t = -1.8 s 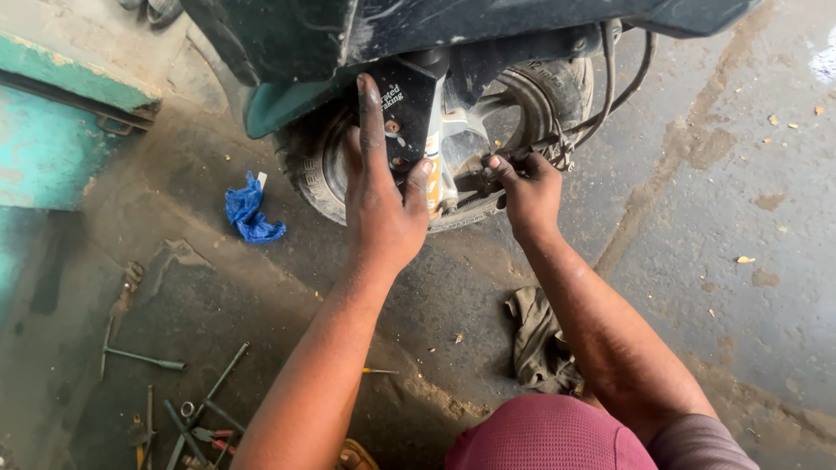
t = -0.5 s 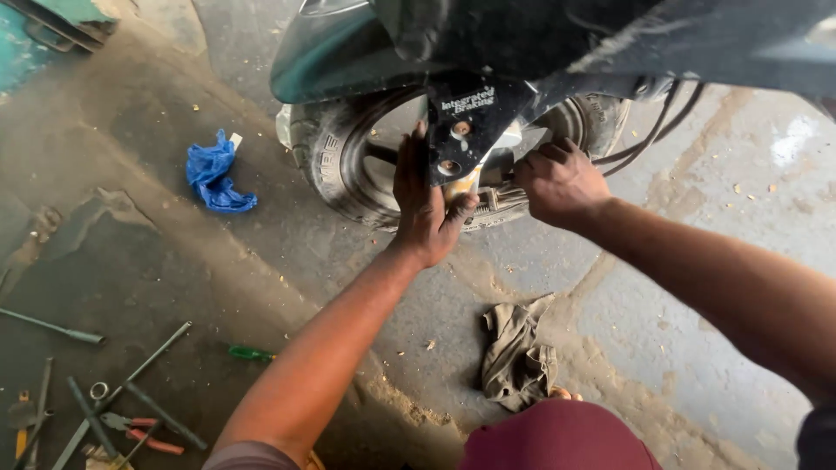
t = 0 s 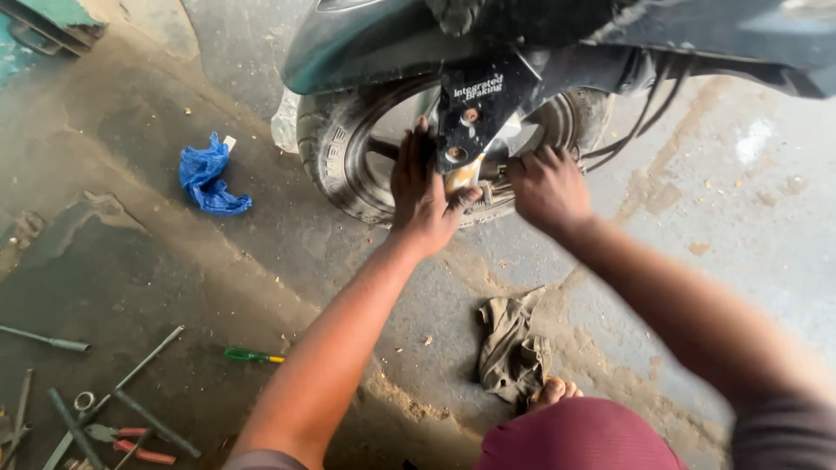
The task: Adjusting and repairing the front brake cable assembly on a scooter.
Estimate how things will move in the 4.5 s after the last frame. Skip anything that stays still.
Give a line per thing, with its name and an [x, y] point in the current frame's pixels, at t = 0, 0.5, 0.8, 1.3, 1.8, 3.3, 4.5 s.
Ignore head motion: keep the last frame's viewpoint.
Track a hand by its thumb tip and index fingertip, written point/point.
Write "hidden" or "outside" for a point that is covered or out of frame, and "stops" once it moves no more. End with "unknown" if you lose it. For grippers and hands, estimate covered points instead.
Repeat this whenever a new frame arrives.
dirty olive-grey rag: [511, 346] [511, 346] [517, 364] stops
black brake cables: [643, 120] [643, 120] [646, 136] [696, 123] [675, 106] [670, 120] [666, 107]
left hand: [475, 195]/[436, 133] [513, 399]/[517, 363] [506, 398]/[501, 380] [629, 172]/[618, 168] [646, 86]/[632, 98] [629, 87]/[616, 94] [631, 76]/[606, 77]
right hand: [519, 180]/[520, 176] [573, 196]/[586, 179] [613, 170]/[612, 161] [678, 128]/[690, 133] [716, 87]/[697, 81] [689, 59]/[674, 68] [659, 85]/[650, 84]

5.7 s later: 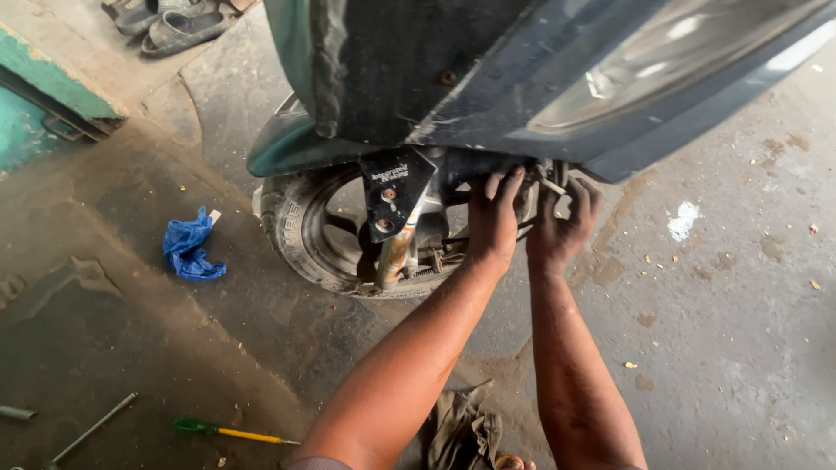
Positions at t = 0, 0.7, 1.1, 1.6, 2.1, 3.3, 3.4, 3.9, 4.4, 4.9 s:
black brake cables: [533, 202] [564, 178] [564, 185] [564, 179] [562, 174] [569, 162] [568, 163] [569, 166] [555, 174] [558, 202]
left hand: [519, 171]/[524, 174] [530, 188]/[527, 181] [528, 193]/[526, 185] [526, 192]/[520, 182] [530, 193]/[522, 183] [530, 193]/[521, 182] [528, 193]/[523, 184] [528, 200]/[533, 190] [545, 196]/[524, 176] [549, 189]/[530, 191]
right hand: [549, 190]/[562, 182] [551, 192]/[557, 189] [553, 196]/[559, 192] [566, 197]/[567, 192] [557, 194]/[564, 185] [560, 187]/[563, 177] [563, 188]/[563, 181] [559, 192]/[555, 186] [555, 202]/[562, 184] [582, 186]/[582, 177]

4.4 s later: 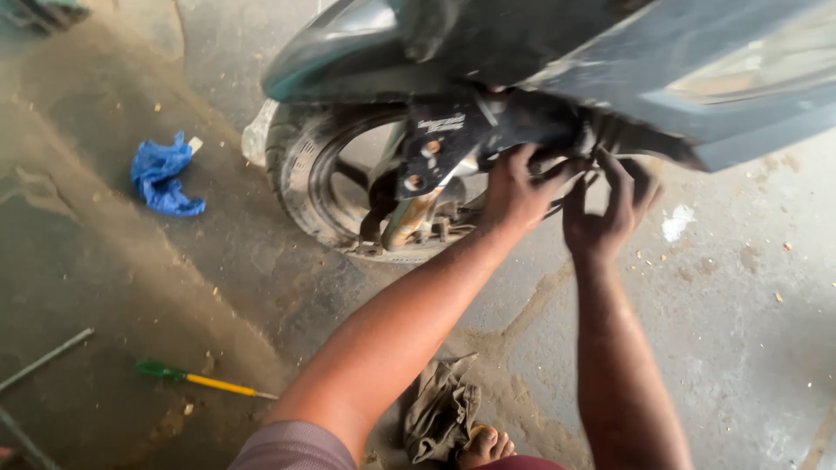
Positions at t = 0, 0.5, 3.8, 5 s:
dirty olive-grey rag: [440, 410] [440, 410] outside hidden
black brake cables: [596, 146] [592, 177] hidden hidden
left hand: [581, 168]/[558, 144] [598, 159]/[567, 160] unknown
right hand: [587, 176]/[603, 158] [617, 164]/[613, 155] unknown

